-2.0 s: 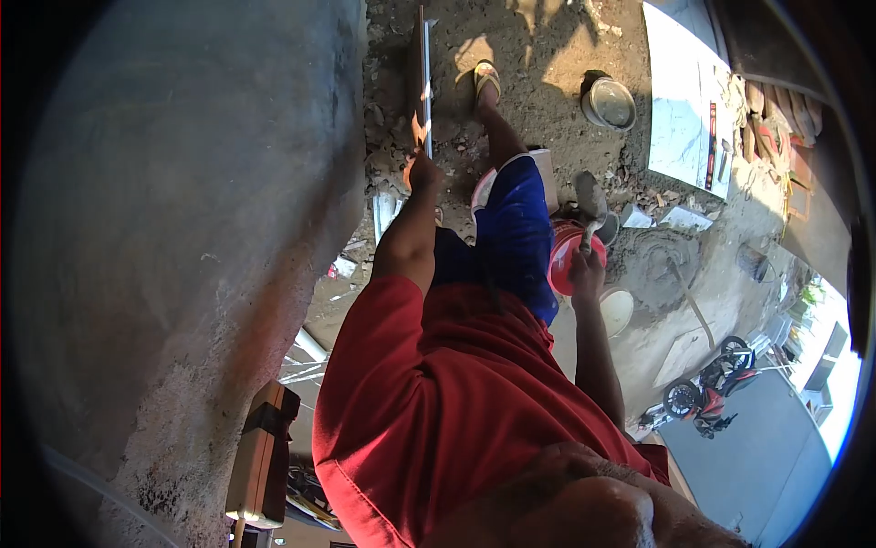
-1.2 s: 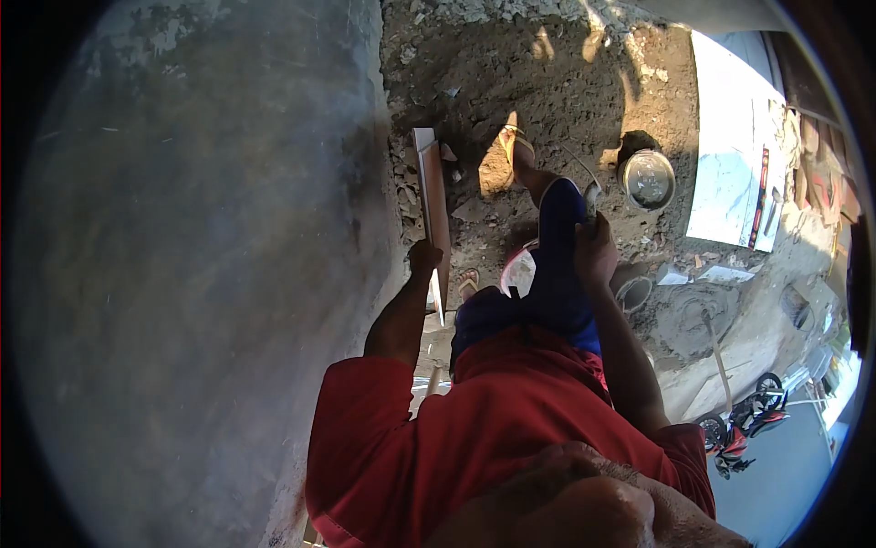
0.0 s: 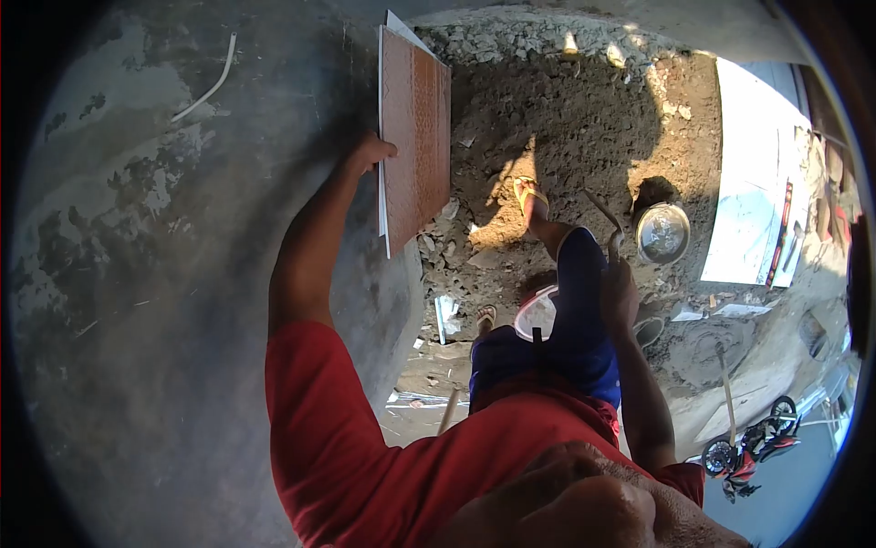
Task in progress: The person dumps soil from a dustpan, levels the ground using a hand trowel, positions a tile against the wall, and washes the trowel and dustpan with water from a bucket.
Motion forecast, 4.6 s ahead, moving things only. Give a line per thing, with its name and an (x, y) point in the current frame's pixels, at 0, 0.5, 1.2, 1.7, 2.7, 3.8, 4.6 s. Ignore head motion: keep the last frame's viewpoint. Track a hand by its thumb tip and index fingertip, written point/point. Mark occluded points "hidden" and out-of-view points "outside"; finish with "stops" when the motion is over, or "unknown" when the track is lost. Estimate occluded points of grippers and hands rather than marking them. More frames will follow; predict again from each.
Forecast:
stack of brown and white tiles: (415, 137) (398, 129) (389, 136) (381, 184) (385, 191) stops
metal hand trowel: (612, 225) (609, 222) (595, 252) (593, 347) (584, 244) (577, 159) hidden
left hand: (394, 154)/(384, 148) (371, 141)/(356, 141) (343, 146)/(336, 143) (411, 235)/(402, 226) (471, 379)/(459, 373) stops
right hand: (608, 270)/(621, 260) (604, 269)/(614, 263) (587, 296)/(600, 292) (572, 373)/(570, 374) (575, 266)/(583, 266) (566, 176)/(575, 172) (493, 214)/(497, 209)

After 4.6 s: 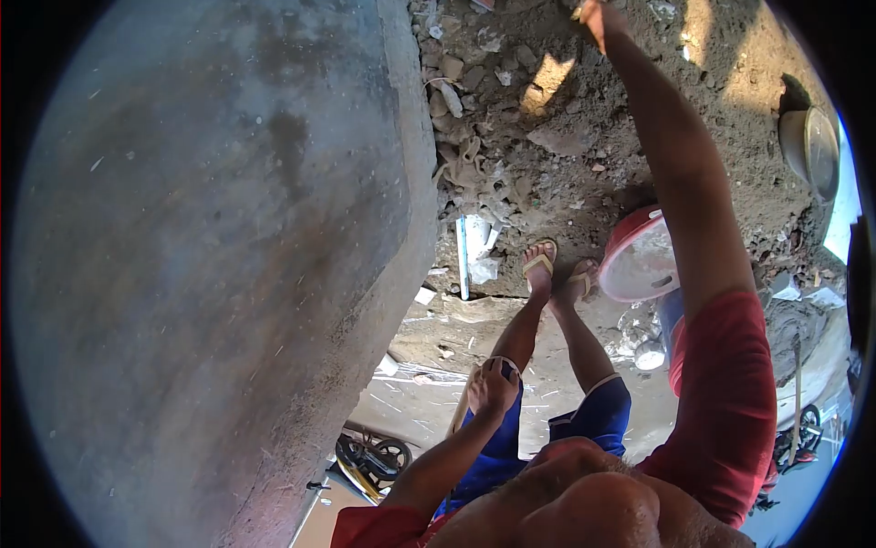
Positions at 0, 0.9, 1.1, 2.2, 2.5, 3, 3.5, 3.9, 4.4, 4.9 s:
metal hand trowel: hidden (547, 79) (736, 130) (667, 63) (737, 82) (679, 70) (606, 66) (652, 103) (496, 100) (665, 73)
right hand: (591, 36)/(596, 28) (574, 135)/(575, 126) (688, 139)/(701, 143) (696, 112)/(699, 106) (705, 88)/(712, 96) (698, 38)/(704, 47) (615, 120)/(621, 101) (628, 141)/(640, 131) (514, 142)/(520, 132) (631, 104)/(656, 99)

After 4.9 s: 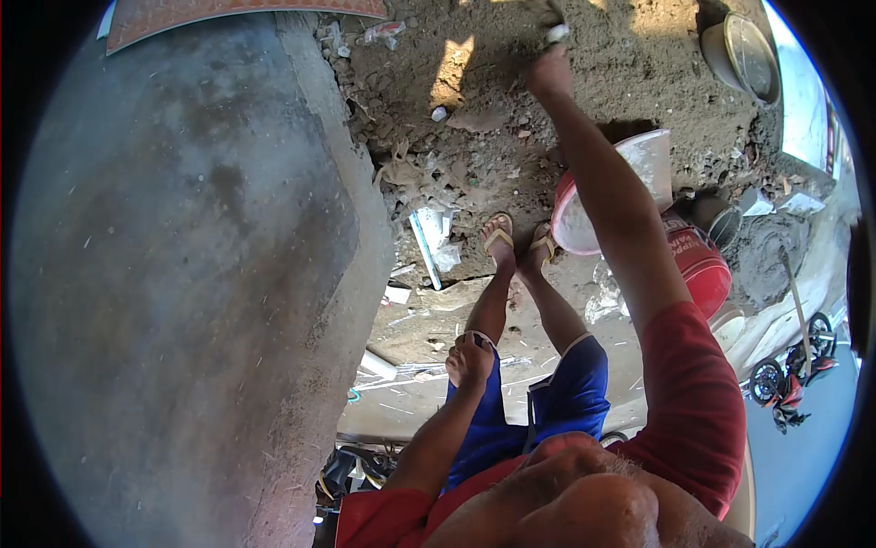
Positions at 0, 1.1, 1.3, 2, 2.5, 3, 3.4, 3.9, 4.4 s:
metal hand trowel: (558, 26) (487, 33) (457, 47) (626, 105) (688, 111) (657, 91) (660, 79) (643, 70) (620, 59)
right hand: (532, 65)/(556, 53) (435, 78)/(449, 74) (431, 88)/(445, 81) (597, 143)/(614, 131) (663, 129)/(671, 125) (652, 132)/(659, 125) (636, 84)/(643, 86) (616, 63)/(629, 64) (574, 86)/(588, 82)

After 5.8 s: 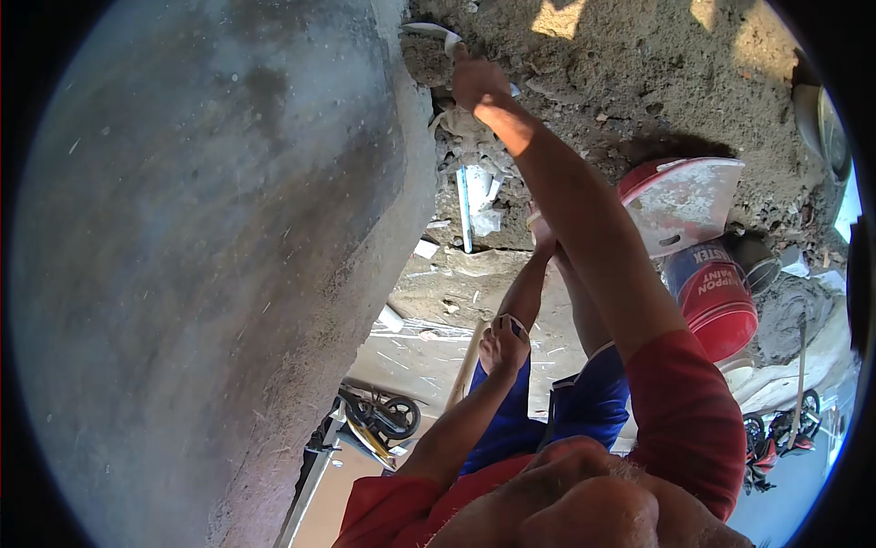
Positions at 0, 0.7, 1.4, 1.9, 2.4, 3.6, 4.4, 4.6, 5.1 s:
metal hand trowel: (441, 34) (490, 11) (514, 57) (569, 59) (496, 41) (811, 221) (788, 176) (758, 151) (625, 60)
worn red plastic dustpan: (680, 203) (680, 203) (680, 203) (680, 203) (680, 203) (691, 212) (595, 230) (568, 234) (533, 253)
left hand: (519, 331)/(505, 320) (519, 332)/(506, 321) (518, 331)/(506, 319) (521, 330)/(508, 318) (523, 330)/(510, 319) (636, 219)/(618, 181) (534, 298)/(526, 293) (517, 324)/(510, 322) (502, 340)/(496, 340)
right hand: (459, 76)/(471, 51) (506, 54)/(503, 30) (530, 107)/(545, 80) (562, 93)/(585, 71) (511, 87)/(523, 53) (795, 215)/(798, 221) (758, 173)/(765, 173) (729, 156)/(739, 156) (621, 114)/(637, 97)

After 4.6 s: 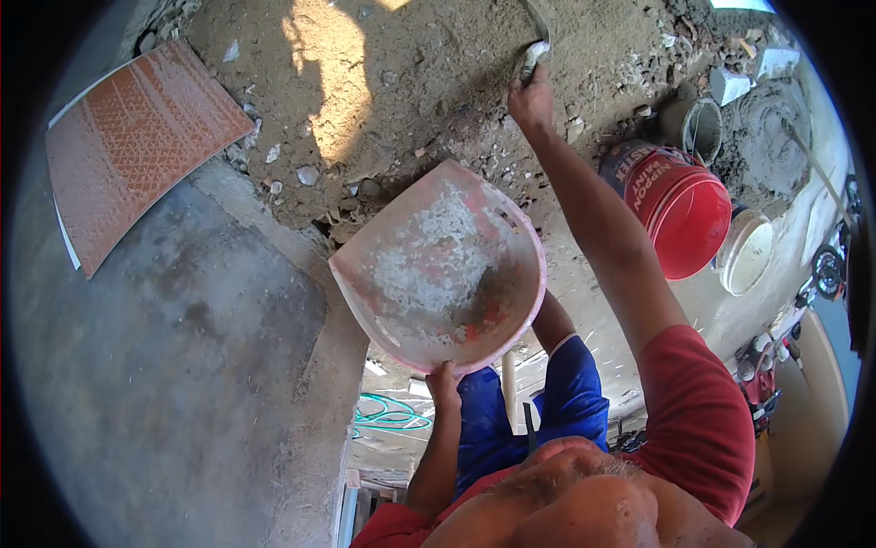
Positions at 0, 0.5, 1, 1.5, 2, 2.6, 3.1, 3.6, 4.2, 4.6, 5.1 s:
metal hand trowel: (538, 41) (355, 122) (310, 174) (287, 220) (580, 307) (659, 388) (695, 420) (674, 438) (687, 432) (740, 390) hidden
worn red plastic dustpan: (441, 269) (428, 299) (412, 309) (397, 311) (412, 327) (451, 431) (526, 491) (499, 478) (464, 475) (495, 495) hidden
left hand: (450, 360)/(451, 359) (454, 376)/(455, 377) (455, 376)/(460, 381) (446, 375)/(452, 379) (439, 369)/(439, 368) (438, 418)/(439, 419) (488, 454)/(491, 460) (475, 439)/(479, 448) (476, 434)/(475, 434) (471, 440)/(466, 428) outside
right hand: (516, 79)/(529, 68) (385, 162)/(390, 134) (322, 219)/(326, 189) (324, 254)/(314, 228) (597, 353)/(598, 330) (660, 416)/(659, 418) (680, 434)/(682, 439) (666, 451)/(664, 458) (682, 445)/(677, 450) (734, 406)/(726, 413) unknown

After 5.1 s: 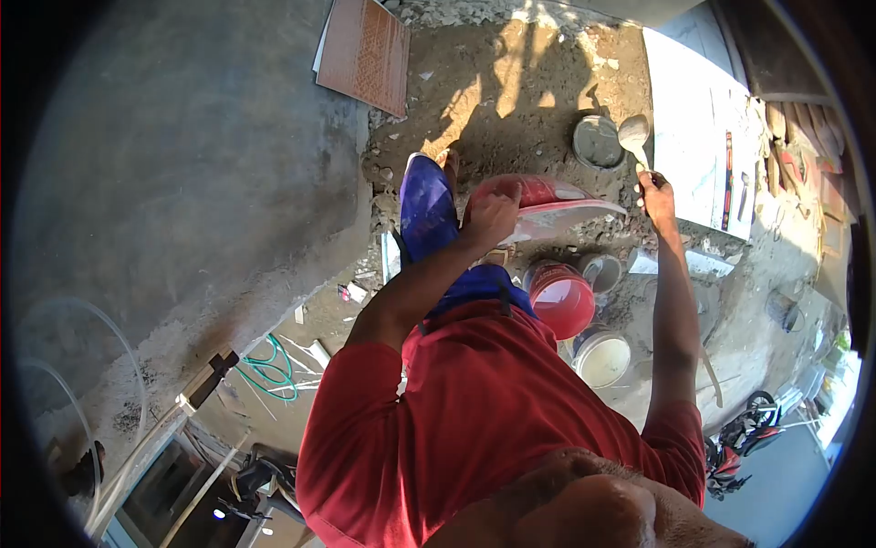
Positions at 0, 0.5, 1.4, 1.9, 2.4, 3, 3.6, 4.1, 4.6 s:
metal hand trowel: (635, 140) (462, 84) (453, 68) (477, 62) (526, 34) (529, 46) (447, 36) (437, 52) (469, 29)
worn red plastic dustpan: (541, 208) (495, 155) (490, 113) (497, 110) (505, 106) (495, 107) (485, 108) (488, 99) (491, 98)
left hand: (508, 215)/(512, 184) (523, 156)/(533, 156) (521, 105)/(520, 102) (523, 105)/(524, 103) (532, 102)/(539, 100) unknown
right hand: (635, 173)/(639, 178) (478, 89)/(486, 86) (470, 61)/(473, 58) (491, 59)/(494, 58) (528, 39)/(536, 43) (502, 47)/(514, 52) (437, 44)/(448, 42) (459, 58)/(447, 49) (475, 35)/(475, 30)

